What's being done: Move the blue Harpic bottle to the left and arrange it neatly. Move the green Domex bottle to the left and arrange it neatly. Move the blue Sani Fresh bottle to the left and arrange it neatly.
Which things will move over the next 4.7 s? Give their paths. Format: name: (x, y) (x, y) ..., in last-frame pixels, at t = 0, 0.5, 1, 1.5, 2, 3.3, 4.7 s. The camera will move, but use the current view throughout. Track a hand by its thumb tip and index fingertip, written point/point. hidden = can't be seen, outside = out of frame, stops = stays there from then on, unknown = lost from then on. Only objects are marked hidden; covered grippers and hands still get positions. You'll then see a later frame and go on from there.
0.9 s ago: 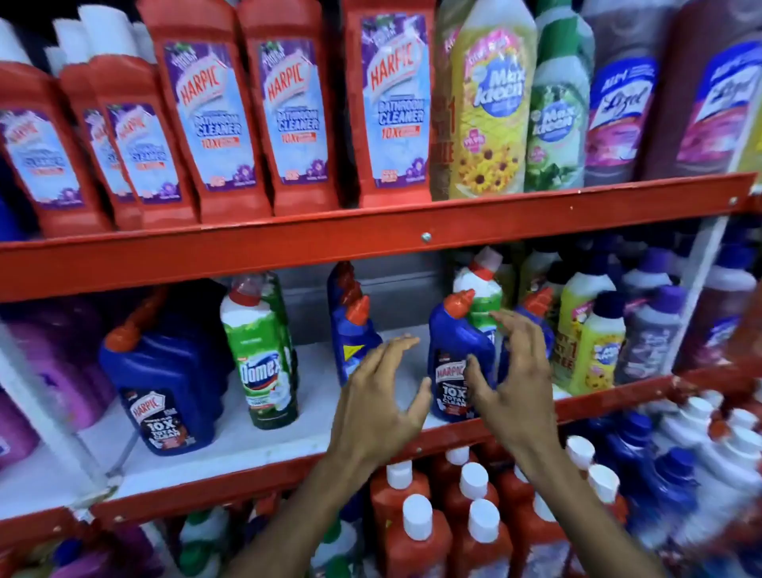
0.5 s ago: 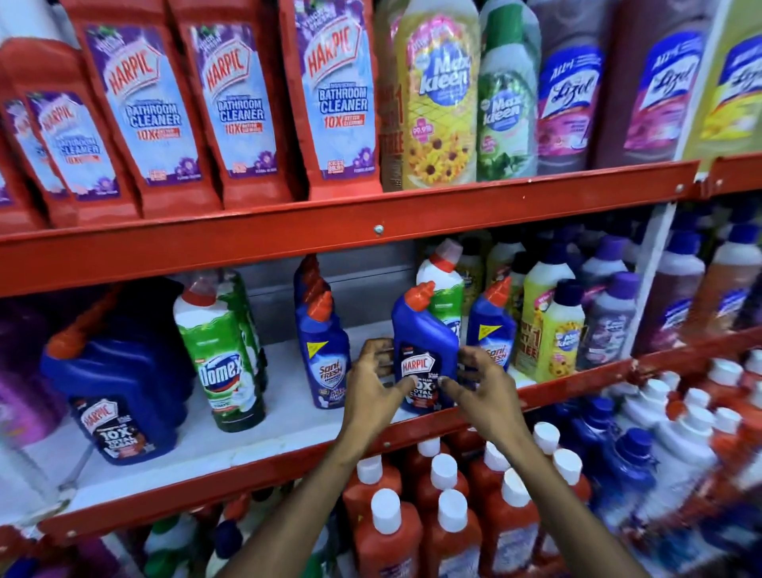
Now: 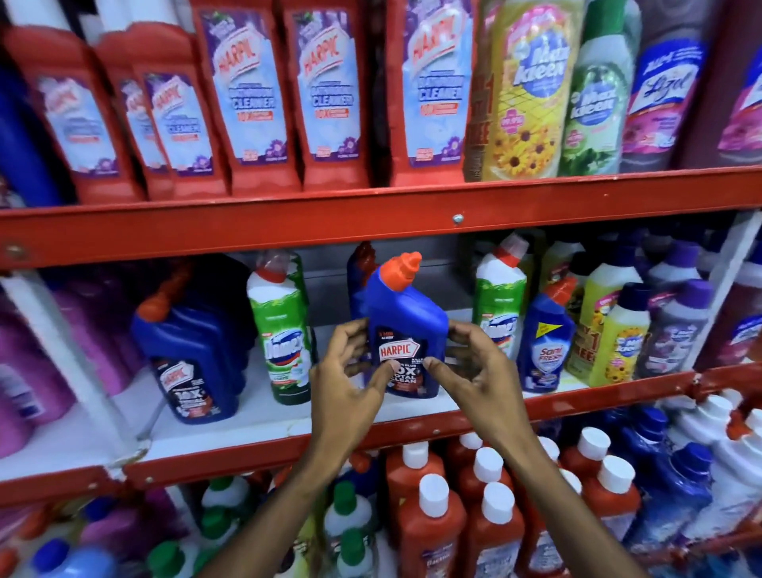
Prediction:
blue Harpic bottle: (405, 331) (188, 368) (175, 386) stops
green Domex bottle: (499, 304) (499, 304) (499, 304) (499, 304) (499, 304) (316, 343) (280, 352)
left hand: (391, 366)/(372, 324) (179, 405)/(147, 368) (162, 421)/(133, 388) (318, 396)/(299, 333) (463, 371)/(453, 317) (311, 392)/(290, 349) (513, 390)/(512, 339)
right hand: (427, 362)/(437, 327) (218, 391)/(228, 353) (203, 400)/(212, 368) (366, 376)/(374, 315) (505, 364)/(523, 322) (340, 388)/(338, 353) (566, 381)/(581, 337)

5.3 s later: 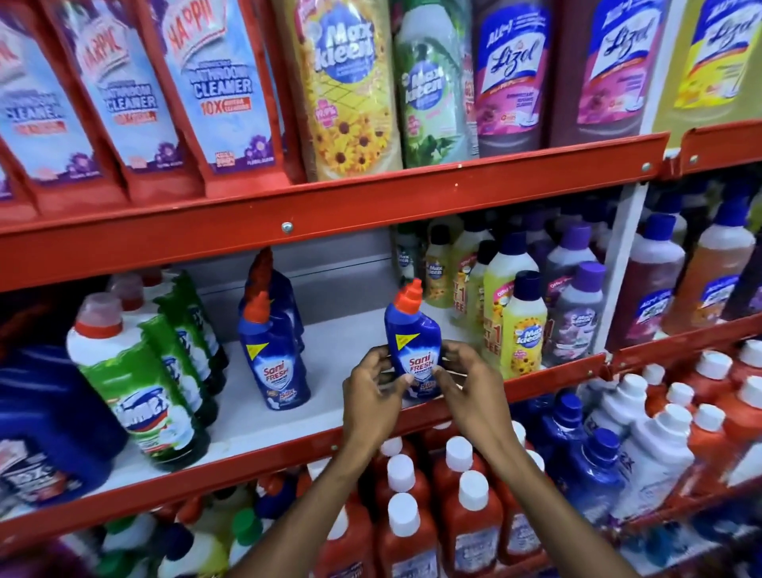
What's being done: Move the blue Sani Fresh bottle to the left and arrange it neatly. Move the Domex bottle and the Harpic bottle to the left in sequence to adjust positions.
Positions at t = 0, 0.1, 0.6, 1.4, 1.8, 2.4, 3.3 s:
green Domex bottle: (138, 384) (138, 384) (138, 384) (138, 384) (138, 384) (160, 379) (156, 382)
blue Sani Fresh bottle: (413, 344) (379, 348) (267, 381) stops
left hand: (410, 377)/(399, 350) (374, 384)/(365, 355) (259, 419)/(253, 391) (267, 416)/(254, 381) (122, 454)/(94, 432) (157, 447)/(149, 404) outside
right hand: (440, 369)/(434, 346) (405, 376)/(399, 352) (292, 407)/(286, 383) (289, 403)/(298, 368) (203, 424)/(200, 396) (177, 429)/(182, 401) (72, 465)/(79, 432)

